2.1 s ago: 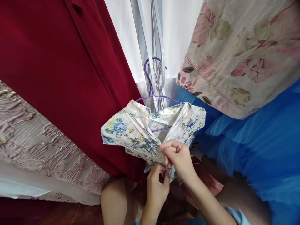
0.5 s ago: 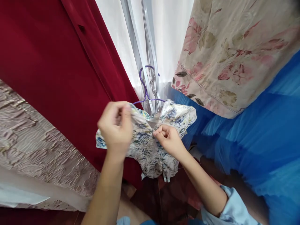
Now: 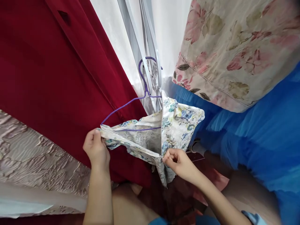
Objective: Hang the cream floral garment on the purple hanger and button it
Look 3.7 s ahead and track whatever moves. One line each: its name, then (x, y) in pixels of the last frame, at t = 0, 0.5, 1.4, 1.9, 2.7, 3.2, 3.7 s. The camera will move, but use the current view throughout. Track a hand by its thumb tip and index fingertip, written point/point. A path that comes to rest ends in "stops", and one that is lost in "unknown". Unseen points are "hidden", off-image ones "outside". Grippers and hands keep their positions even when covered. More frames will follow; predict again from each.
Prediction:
cream garment with blue floral print: (159, 137) (179, 152) (172, 164) (147, 150) (171, 138) (163, 143) (168, 144)
left hand: (100, 130)/(101, 132) (168, 151)/(171, 153) (120, 168)/(121, 170) (99, 127)/(103, 125) (123, 117)/(126, 113) (126, 117)/(126, 111) (125, 112)/(131, 104)
right hand: (164, 159)/(167, 164) (163, 175)/(160, 163) (198, 133)/(191, 133) (177, 135)/(173, 139) (206, 100)/(202, 99) unknown

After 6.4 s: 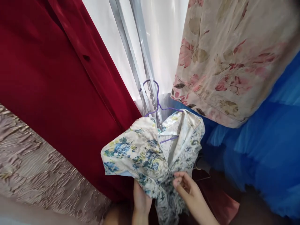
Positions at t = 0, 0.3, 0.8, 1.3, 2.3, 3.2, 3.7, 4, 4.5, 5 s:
cream garment with blue floral print: (154, 157) (156, 152) (153, 155) (155, 144) (161, 149) (158, 146) (166, 150) (157, 144) (178, 147) (190, 145)
right hand: (174, 181)/(173, 177) (170, 165)/(171, 161) (167, 156)/(169, 156) (171, 172)/(174, 178) (176, 174)/(176, 180) (169, 145)/(168, 149) (166, 139)/(170, 146) (172, 163)/(174, 168) (178, 182)/(181, 188) (194, 173)/(187, 169)

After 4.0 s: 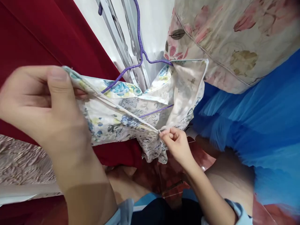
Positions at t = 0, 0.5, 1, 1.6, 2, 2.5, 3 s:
cream garment with blue floral print: (143, 116) (168, 118) (183, 114) (203, 154) (166, 152) (149, 134) (146, 133)
right hand: (161, 134)/(163, 139) (166, 151)/(169, 155) (184, 142)/(176, 139) (210, 141)/(211, 141) (199, 124)/(201, 121) (169, 102)/(166, 102) (167, 109)/(169, 113)

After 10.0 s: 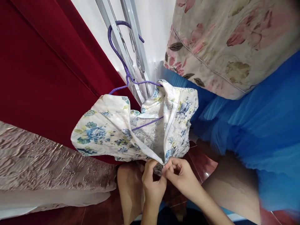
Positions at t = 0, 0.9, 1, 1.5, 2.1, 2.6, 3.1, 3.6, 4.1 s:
cream garment with blue floral print: (138, 128) (137, 130) (131, 133) (139, 135) (146, 130) (170, 171) (185, 179) (158, 152) (136, 147)
left hand: (160, 169)/(159, 164) (161, 159)/(161, 160) (155, 155)/(151, 150) (134, 107)/(135, 107) (85, 130)/(85, 137) (171, 150)/(173, 149) (176, 171)/(179, 166) (102, 162)/(109, 161) (70, 111)/(79, 102)
right hand: (164, 169)/(167, 173) (138, 107)/(138, 114) (141, 110)/(141, 116) (142, 114)/(147, 120) (161, 168)/(165, 173) (164, 171)/(162, 166) (184, 155)/(181, 160) (174, 123)/(168, 125) (176, 129)/(169, 133)

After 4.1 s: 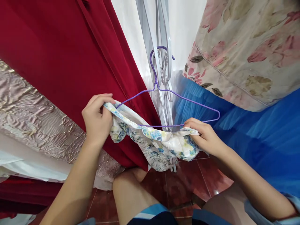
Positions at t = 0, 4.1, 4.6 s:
cream garment with blue floral print: (155, 142) hidden (155, 130)
right hand: (191, 133)/(184, 135) (174, 156)/(175, 151) (171, 143)/(171, 143)

